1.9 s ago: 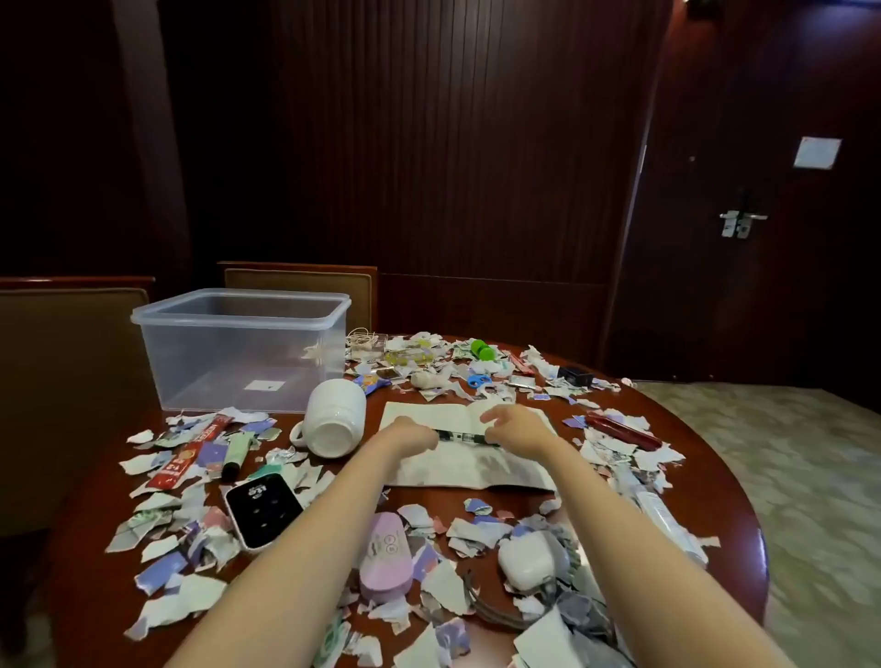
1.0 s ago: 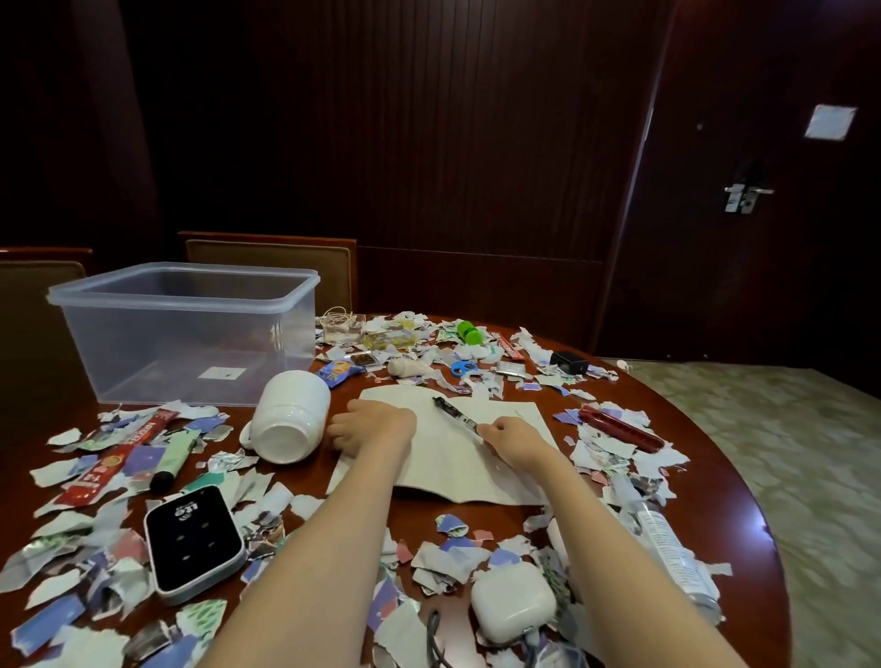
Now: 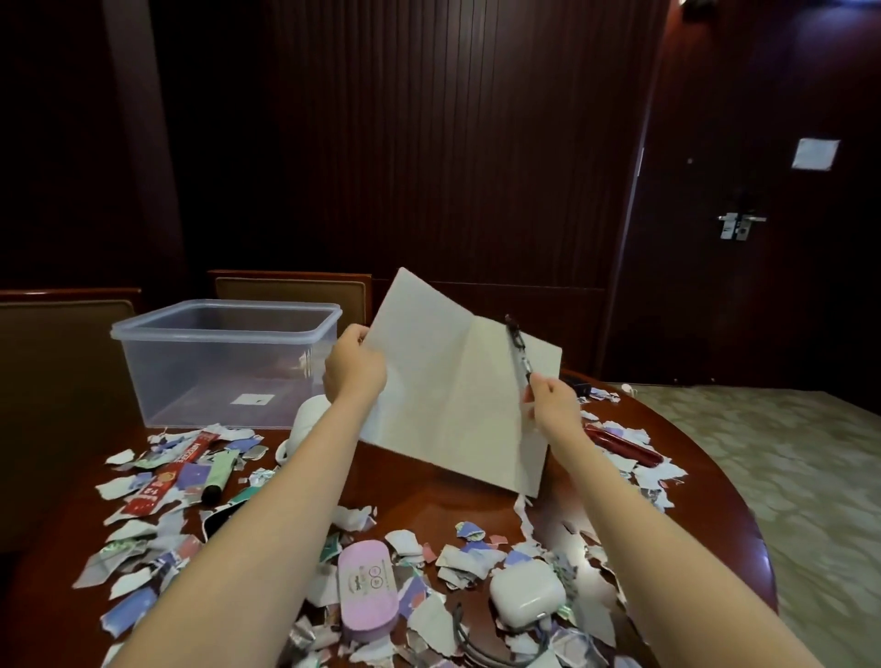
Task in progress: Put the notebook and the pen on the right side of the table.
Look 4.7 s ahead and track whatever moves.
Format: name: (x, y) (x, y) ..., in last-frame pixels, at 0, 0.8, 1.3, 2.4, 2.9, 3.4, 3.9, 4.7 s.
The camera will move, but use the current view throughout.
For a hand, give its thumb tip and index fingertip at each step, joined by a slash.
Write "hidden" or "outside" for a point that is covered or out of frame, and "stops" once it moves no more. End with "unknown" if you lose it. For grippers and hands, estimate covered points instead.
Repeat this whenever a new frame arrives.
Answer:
black-covered notebook: (457, 388) (429, 356) (433, 384) (440, 366) (465, 365) (475, 365) (511, 377) (680, 374)
black pen: (520, 351) (485, 351) (456, 305) (476, 347) hidden hidden hidden hidden
left hand: (362, 347)/(371, 337) (337, 353)/(335, 333) (356, 363)/(376, 361) (399, 341)/(432, 354) (452, 381)/(455, 389) (459, 370)/(465, 382) (490, 374)/(485, 376) (728, 453)/(703, 392)
right hand: (536, 373)/(523, 398) (504, 369)/(502, 377) (481, 324)/(484, 347) (497, 358)/(502, 374) (473, 373)/(486, 366) (476, 393)/(481, 371) (551, 378)/(546, 389) (726, 392)/(709, 384)

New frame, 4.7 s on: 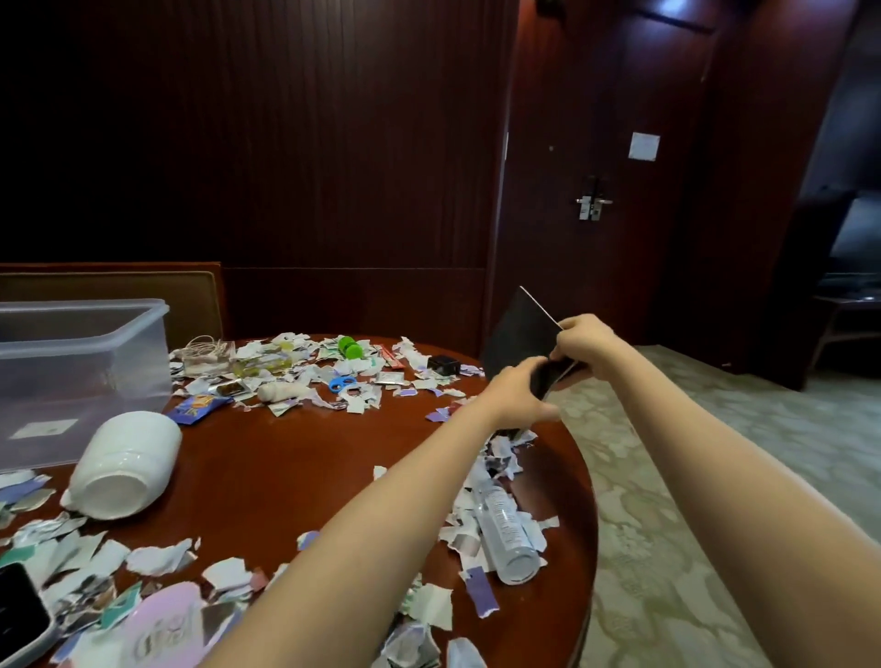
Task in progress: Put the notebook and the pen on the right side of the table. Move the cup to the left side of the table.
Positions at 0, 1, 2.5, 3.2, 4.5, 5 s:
black-covered notebook: (523, 344) (469, 371) (512, 417) (510, 418) (516, 411) (516, 411)
left hand: (560, 414)/(542, 359) (500, 417)/(478, 377) (468, 442)/(469, 403) (464, 436)/(464, 427) (219, 378)/(228, 394) (97, 424)/(85, 431)
right hand: (558, 357)/(545, 352) (494, 376)/(477, 364) (555, 430)/(556, 431) (561, 429)/(564, 428) (290, 382)/(286, 391) (169, 419)/(179, 441)

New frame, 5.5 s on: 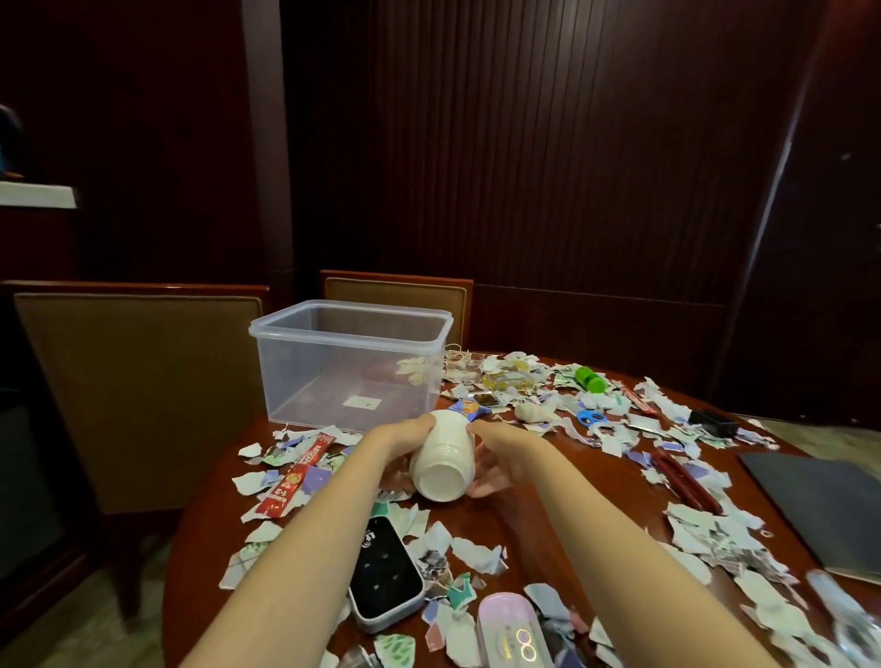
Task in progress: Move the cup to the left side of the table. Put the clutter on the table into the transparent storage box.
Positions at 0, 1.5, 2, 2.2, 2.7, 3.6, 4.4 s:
white mug: (443, 456) (187, 420) (219, 425) (241, 426) (269, 423) stops
red Nescafe sachet: (296, 475) (296, 475) (296, 475) (296, 475) (296, 475) (296, 475) (355, 463)
light green tube with black cap: (350, 477) (350, 477) (350, 477) (350, 477) (350, 477) (350, 477) (370, 490)
left hand: (435, 411)/(414, 448) (214, 401)/(151, 406) (245, 409)/(186, 402) (269, 415)/(207, 400) (301, 422)/(234, 401) (330, 475)/(324, 477) (346, 483)/(345, 453)
right hand: (462, 429)/(468, 461) (213, 465)/(230, 428) (280, 453)/(297, 424) (294, 454)/(305, 429) (327, 432)/(336, 412) (391, 476)/(353, 472) (387, 480)/(374, 464)

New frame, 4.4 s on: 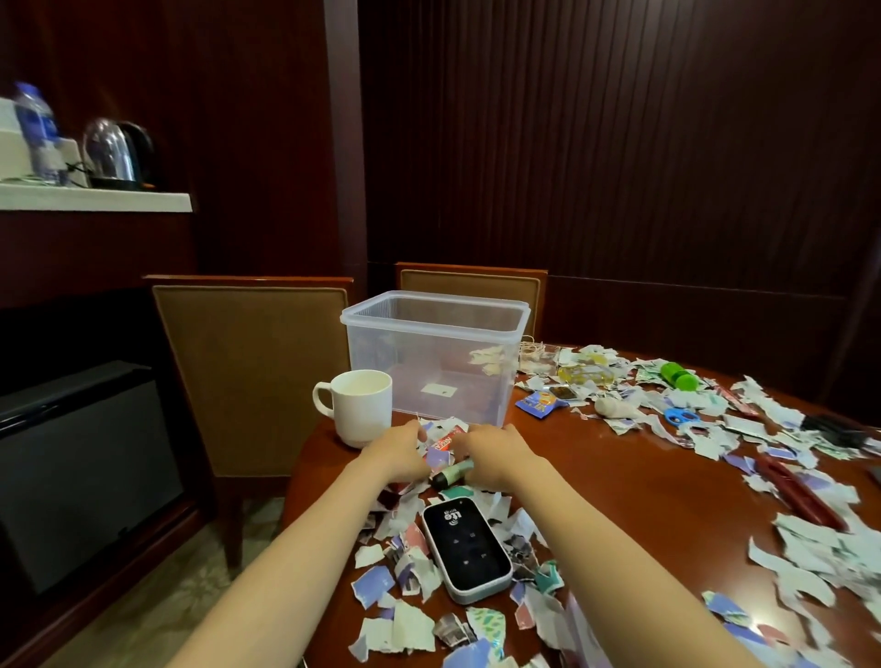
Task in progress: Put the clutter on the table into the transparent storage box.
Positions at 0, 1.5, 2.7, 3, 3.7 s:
red Nescafe sachet: (440, 446) (434, 422) (403, 307) (407, 259) (401, 262)
light green tube with black cap: (453, 474) (505, 400) (465, 328) (454, 274) (444, 305)
left hand: (429, 465)/(427, 437) (419, 402)/(418, 394) (393, 314)/(395, 311) (401, 281)/(404, 278) (399, 293)/(409, 303)
right hand: (469, 466)/(455, 449) (514, 401)/(517, 418) (455, 329)/(457, 328) (447, 272)/(445, 268) (447, 303)/(448, 291)

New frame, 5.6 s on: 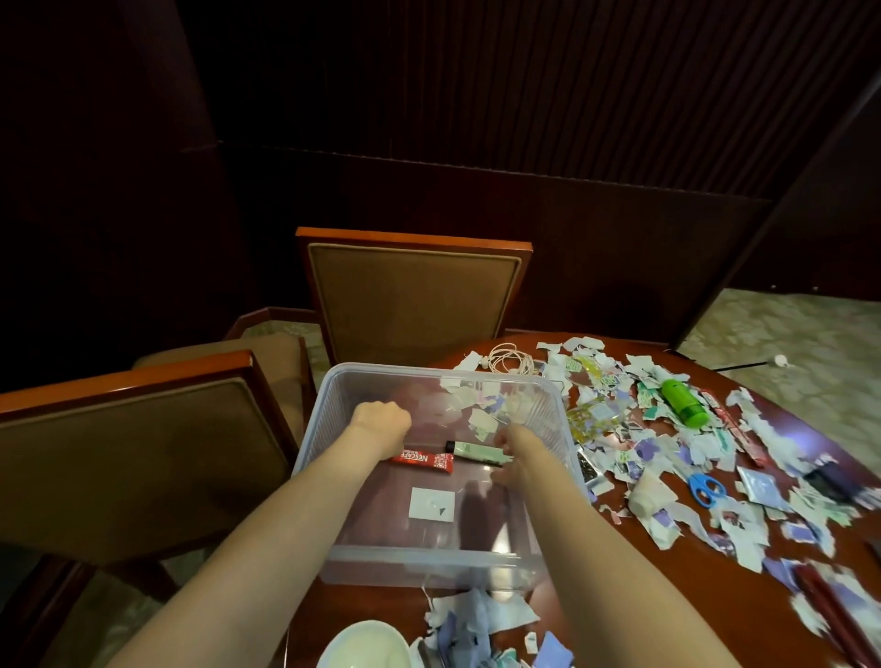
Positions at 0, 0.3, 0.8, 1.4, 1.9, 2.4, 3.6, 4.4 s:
red Nescafe sachet: (417, 459) (399, 451) stops
black device with white rim: outside outside outside outside outside outside (571, 570) (447, 488)
pink oval case: outside outside outside outside outside outside (635, 567) (442, 463)
left hand: (394, 429)/(394, 423) (420, 426)/(424, 437) (531, 457)/(535, 477) (672, 663)/outside outside outside (599, 563)/(595, 580) (446, 448)/(432, 446)
right hand: (491, 445)/(488, 443) (503, 439)/(498, 436) (592, 478)/(578, 477) outside outside outside (630, 547)/(624, 550) (450, 470)/(469, 475)

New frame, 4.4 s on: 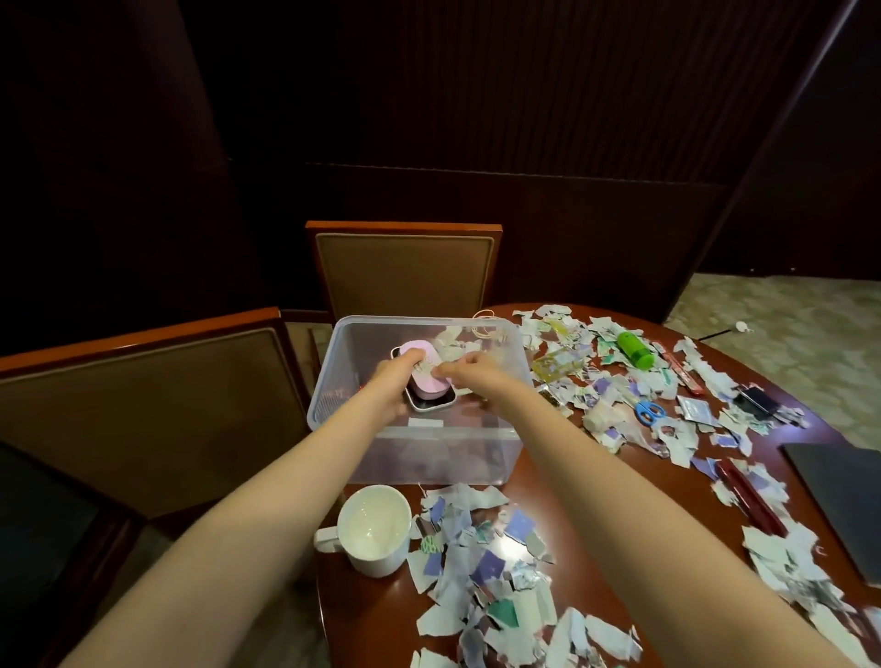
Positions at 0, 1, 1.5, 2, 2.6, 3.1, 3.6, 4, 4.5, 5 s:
black device with white rim: (429, 391) (393, 411) (385, 405) (387, 400) (388, 409) (388, 409) (388, 409) (388, 409) (388, 409) hidden
pink oval case: (424, 369) (386, 401) (381, 393) (378, 396) (378, 396) (378, 396) (378, 396) (378, 396) (378, 396) hidden
left hand: (425, 356)/(417, 364) (372, 380)/(378, 395) (371, 383)/(383, 389) (370, 381)/(371, 393) (399, 359)/(409, 355) (490, 368)/(502, 361) (627, 435)/(645, 433) (690, 509)/(712, 509) (795, 612)/(814, 615) outside
right hand: (429, 370)/(444, 376) (392, 404)/(397, 408) (397, 399)/(389, 402) (417, 395)/(412, 392) (442, 373)/(430, 376) (546, 385)/(529, 380) (687, 484)/(662, 468) (784, 574)/(755, 555) outside outside

